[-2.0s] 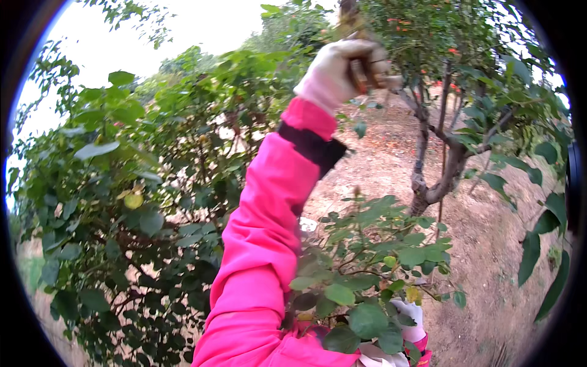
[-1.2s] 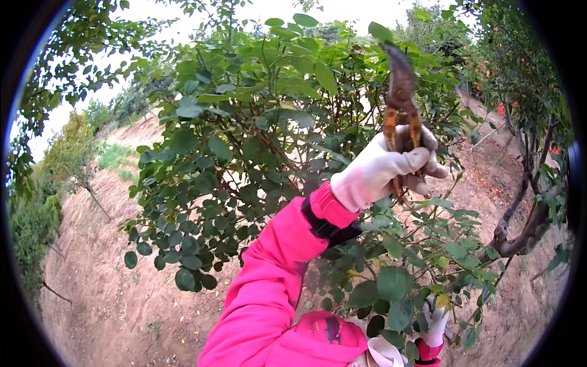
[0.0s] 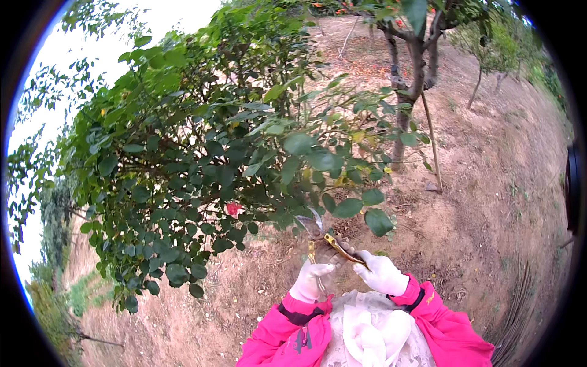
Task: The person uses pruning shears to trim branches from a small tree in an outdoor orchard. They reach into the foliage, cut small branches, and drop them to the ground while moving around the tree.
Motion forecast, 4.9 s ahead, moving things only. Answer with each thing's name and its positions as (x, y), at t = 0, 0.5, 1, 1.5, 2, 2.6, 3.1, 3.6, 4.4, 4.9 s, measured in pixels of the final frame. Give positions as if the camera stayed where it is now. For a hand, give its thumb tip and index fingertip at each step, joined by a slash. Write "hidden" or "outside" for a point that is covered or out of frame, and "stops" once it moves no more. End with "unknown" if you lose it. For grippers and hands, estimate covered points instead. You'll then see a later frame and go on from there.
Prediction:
pruning shears with gold handles: (320, 239) (379, 221) (446, 217) (495, 257) (519, 242) (528, 183) (522, 153) (545, 147) (541, 127) (527, 99)
small yellow leaf: hidden hidden hidden (519, 273) (519, 273) (533, 190) hidden hidden (552, 195) hidden
left hand: (331, 268)/(340, 241) (387, 266)/(402, 245) (435, 251)/(449, 240) (482, 275)/(485, 280) (508, 249)/(510, 260) (520, 186)/(525, 198) (517, 158)/(519, 168) (542, 157)/(545, 160) (542, 138)/(543, 139) (530, 109)/(530, 109)
right hand: (354, 266)/(357, 257) (392, 258)/(392, 246) (436, 282)/(439, 278) (514, 276)/(525, 267) (517, 274)/(520, 264) (537, 190)/(530, 189) (539, 196)/(538, 197) (551, 177)/(555, 174) (548, 190)/(547, 194) (556, 110)/(553, 108)

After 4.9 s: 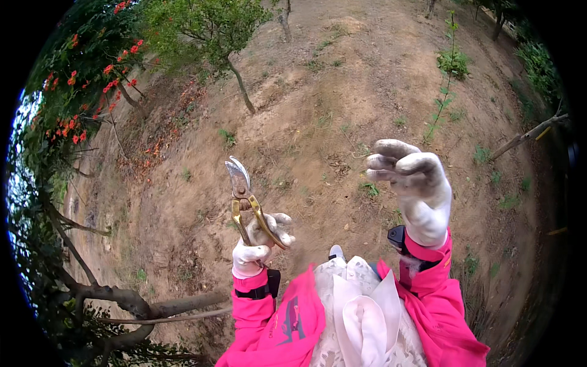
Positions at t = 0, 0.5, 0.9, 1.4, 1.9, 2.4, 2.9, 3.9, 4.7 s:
pruning shears with gold handles: (244, 200) (234, 160) (290, 105) (297, 70) (294, 72) (302, 40) (297, 24) (267, 0) outside
left hand: (262, 255)/(273, 224) (259, 205)/(264, 175) (311, 132)/(309, 122) (302, 86)/(309, 86) (297, 84)/(304, 87) (312, 50)/(312, 51) (312, 31)/(311, 31) (276, 4)/(279, 3) outside
right hand: (420, 208)/(402, 159) (492, 127)/(475, 100) (485, 54)/(485, 55) (428, 21)/(439, 27) (408, 20)/(415, 28) (417, 17)/(403, 22) (394, 4)/(378, 8) outside outside

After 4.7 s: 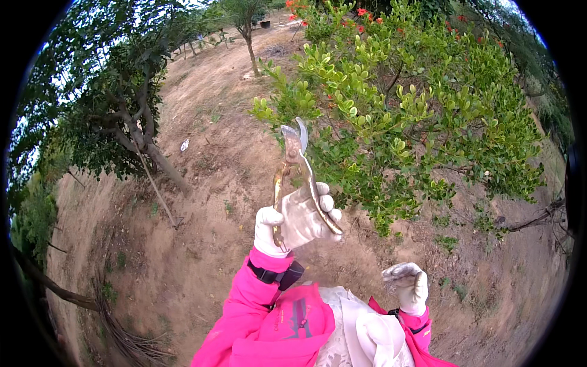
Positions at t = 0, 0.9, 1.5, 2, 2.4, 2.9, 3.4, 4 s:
pruning shears with gold handles: (293, 165) (296, 132) (300, 135) (292, 150) (264, 191) (271, 153) (273, 147) (263, 134)
left hand: (275, 218)/(325, 187) (290, 164)/(322, 151) (292, 172)/(325, 157) (282, 198)/(305, 186) (268, 228)/(257, 202) (270, 189)/(252, 168) (272, 181)/(258, 165) (258, 163)/(243, 142)
right hand: (421, 279)/(400, 279) (403, 264)/(374, 263) (401, 266)/(378, 271) (398, 264)/(375, 267) (393, 267)/(369, 261) (396, 270)/(372, 264) (399, 267)/(374, 265) (397, 264)/(371, 259)

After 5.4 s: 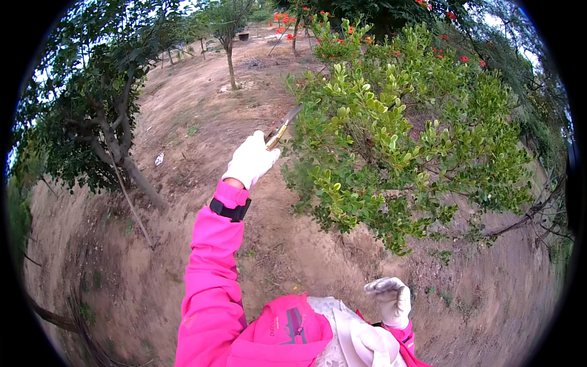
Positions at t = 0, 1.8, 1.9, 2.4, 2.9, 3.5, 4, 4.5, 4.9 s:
pruning shears with gold handles: (278, 134) (312, 129) (314, 130) (332, 118) (321, 120) (270, 204) (291, 236) (297, 229) (301, 230)
left hand: (277, 152)/(261, 144) (309, 152)/(293, 130) (309, 152)/(293, 130) (325, 140)/(308, 121) (316, 139)/(302, 131) (306, 231)/(277, 194) (289, 253)/(279, 232) (298, 245)/(282, 226) (305, 247)/(287, 226)
right hand: (404, 291)/(387, 296) (420, 292)/(402, 284) (420, 291)/(401, 283) (423, 287)/(399, 280) (420, 288)/(396, 283) (423, 293)/(398, 288) (416, 288)/(390, 286) stops

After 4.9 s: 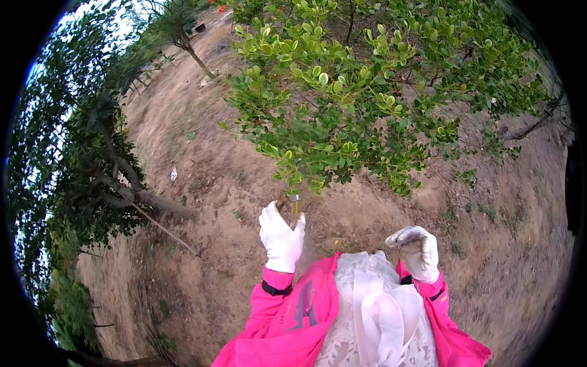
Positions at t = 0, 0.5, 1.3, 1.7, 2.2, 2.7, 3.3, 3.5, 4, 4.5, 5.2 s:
pruning shears with gold handles: (291, 200) (278, 203) (269, 127) (260, 130) (361, 198) (467, 160) (494, 103) (500, 105) (488, 118) (511, 138) (504, 102)
left hand: (301, 216)/(275, 202) (297, 212)/(287, 208) (251, 144)/(300, 140) (252, 153)/(281, 156) (342, 223)/(363, 226) (457, 185)/(475, 189) (489, 115)/(506, 129) (498, 125)/(510, 131) (492, 137)/(495, 144) (517, 157)/(513, 150) (509, 120)/(511, 124)
right hand: (428, 242)/(402, 240) (424, 243)/(399, 241) (413, 250)/(388, 247) (406, 260)/(381, 252) (404, 255)/(388, 253) (457, 248)/(444, 248) (481, 231)/(469, 234) (487, 228)/(475, 232) (499, 231)/(488, 235) (505, 240)/(494, 243) (509, 230)/(499, 232)

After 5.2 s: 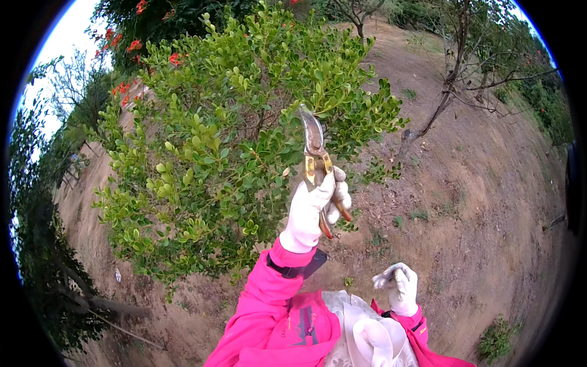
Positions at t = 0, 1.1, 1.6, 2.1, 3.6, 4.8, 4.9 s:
pruning shears with gold handles: (316, 158) (382, 149) (375, 149) (388, 150) (377, 193) (406, 225) (413, 220)
left hand: (325, 179)/(339, 175) (392, 164)/(392, 156) (382, 161)/(389, 160) (398, 160)/(398, 154) (394, 199)/(367, 196) (416, 229)/(403, 229) (421, 225)/(412, 223)
right hand: (397, 269)/(386, 275) (435, 224)/(425, 232) (447, 214)/(440, 224) (450, 209)/(443, 219) (434, 205)/(430, 214) (439, 263)/(437, 267) (442, 273)/(440, 275)

